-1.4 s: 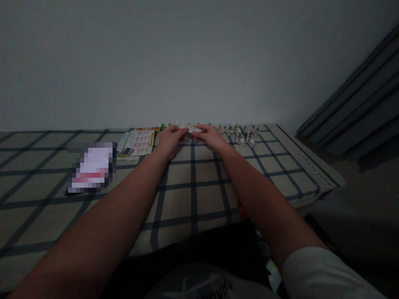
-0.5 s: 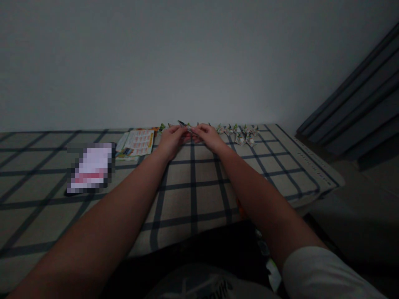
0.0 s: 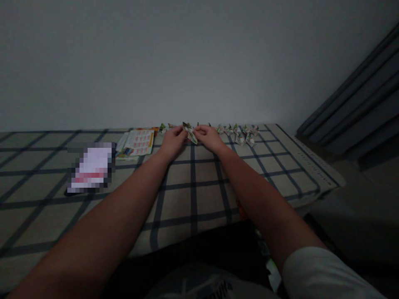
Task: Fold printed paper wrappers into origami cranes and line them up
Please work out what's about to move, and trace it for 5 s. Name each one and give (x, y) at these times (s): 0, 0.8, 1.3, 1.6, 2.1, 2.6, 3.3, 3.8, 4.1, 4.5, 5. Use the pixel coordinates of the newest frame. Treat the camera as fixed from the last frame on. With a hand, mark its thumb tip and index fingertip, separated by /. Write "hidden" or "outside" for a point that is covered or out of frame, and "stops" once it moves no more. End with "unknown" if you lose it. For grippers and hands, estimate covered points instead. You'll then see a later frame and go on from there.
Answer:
folded paper crane: (191, 135) (192, 137) (191, 135) (191, 135) (192, 135) (193, 136) (193, 134) (195, 128) (213, 133) (233, 136) (233, 138)
left hand: (189, 132)/(192, 129) (191, 135)/(194, 138) (190, 134)/(194, 136) (189, 135)/(194, 137) (190, 135)/(194, 138) (189, 134)/(193, 131) (188, 135)/(189, 132) (190, 133)/(192, 131) (207, 134)/(207, 135) (220, 138)/(220, 135) (217, 142)/(220, 140)
right hand: (191, 133)/(192, 135) (193, 136)/(194, 137) (193, 135)/(195, 137) (194, 135)/(195, 138) (195, 135)/(196, 138) (194, 135)/(197, 138) (195, 133)/(197, 137) (198, 139)/(197, 134) (212, 140)/(209, 135) (234, 139)/(231, 139) (231, 140)/(231, 137)

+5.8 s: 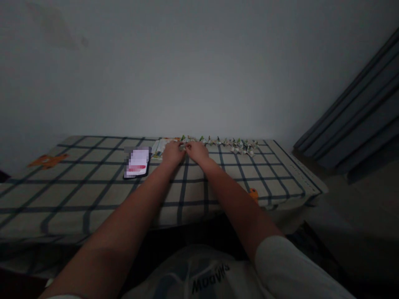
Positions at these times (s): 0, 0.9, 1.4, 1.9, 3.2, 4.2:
green and yellow printed paper wrapper: (165, 146) (162, 148) (192, 138) (206, 140) (206, 136) (206, 142)
left hand: (185, 149)/(183, 144) (179, 148)/(179, 141) (188, 142)/(184, 132) (201, 139)/(201, 138) (202, 137)/(201, 137) (206, 140)/(206, 139)
right hand: (187, 147)/(186, 148) (179, 142)/(178, 151) (199, 141)/(200, 139) (212, 135)/(213, 135) (213, 135)/(211, 136) (211, 136)/(214, 136)

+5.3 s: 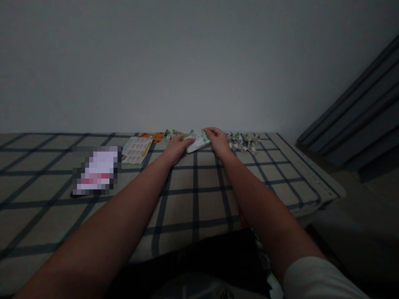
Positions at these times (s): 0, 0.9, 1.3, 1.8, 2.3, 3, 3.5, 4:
green and yellow printed paper wrapper: (198, 140) (199, 141) (199, 144) (198, 143) (194, 140) (195, 135) (196, 133) (197, 132)
left hand: (196, 138)/(195, 137) (196, 138)/(194, 139) (197, 137)/(195, 138) (195, 135)/(194, 136) (190, 133)/(189, 133) (191, 134)/(191, 133) stops

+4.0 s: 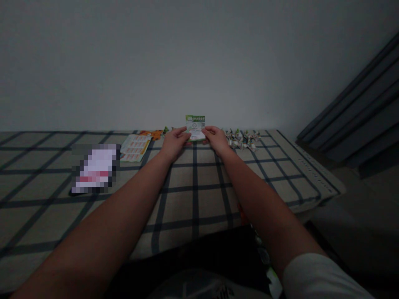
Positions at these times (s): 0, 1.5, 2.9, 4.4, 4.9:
green and yellow printed paper wrapper: (196, 129) (195, 135) (194, 137) (193, 130) (192, 129)

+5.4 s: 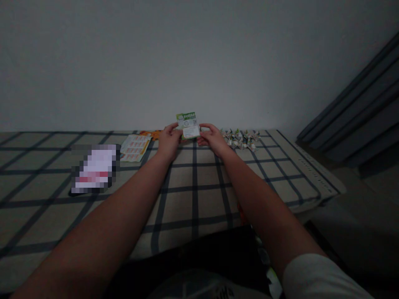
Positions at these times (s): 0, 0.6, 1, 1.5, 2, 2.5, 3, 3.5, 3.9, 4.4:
green and yellow printed paper wrapper: (189, 125) (190, 130) (193, 133) (195, 136) (195, 141) (196, 141) (197, 142) (197, 141) (194, 139) (193, 141)
left hand: (183, 130)/(180, 124) (183, 125)/(184, 126) (193, 132)/(187, 131) (193, 136)/(188, 135) (194, 137)/(193, 137) (195, 139)/(194, 139) (195, 138)/(194, 139) (195, 138)/(194, 139) (192, 134)/(190, 135) (192, 134)/(192, 136)
right hand: (198, 134)/(198, 127) (195, 136)/(195, 136) (196, 132)/(200, 134) (197, 131)/(199, 133) (196, 132)/(196, 134) (198, 133)/(198, 135) (197, 132)/(198, 135) (197, 132)/(197, 135) (196, 131)/(197, 135) (195, 135)/(197, 140)

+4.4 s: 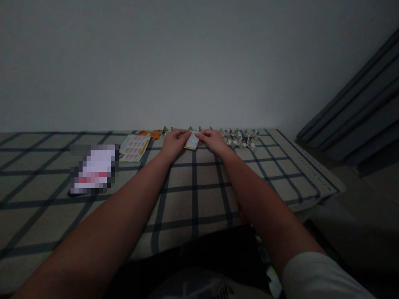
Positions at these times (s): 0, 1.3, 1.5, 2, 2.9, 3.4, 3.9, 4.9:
green and yellow printed paper wrapper: (193, 140) (193, 134) (194, 134) (193, 132) (194, 136) (194, 138) (195, 137) (195, 132)

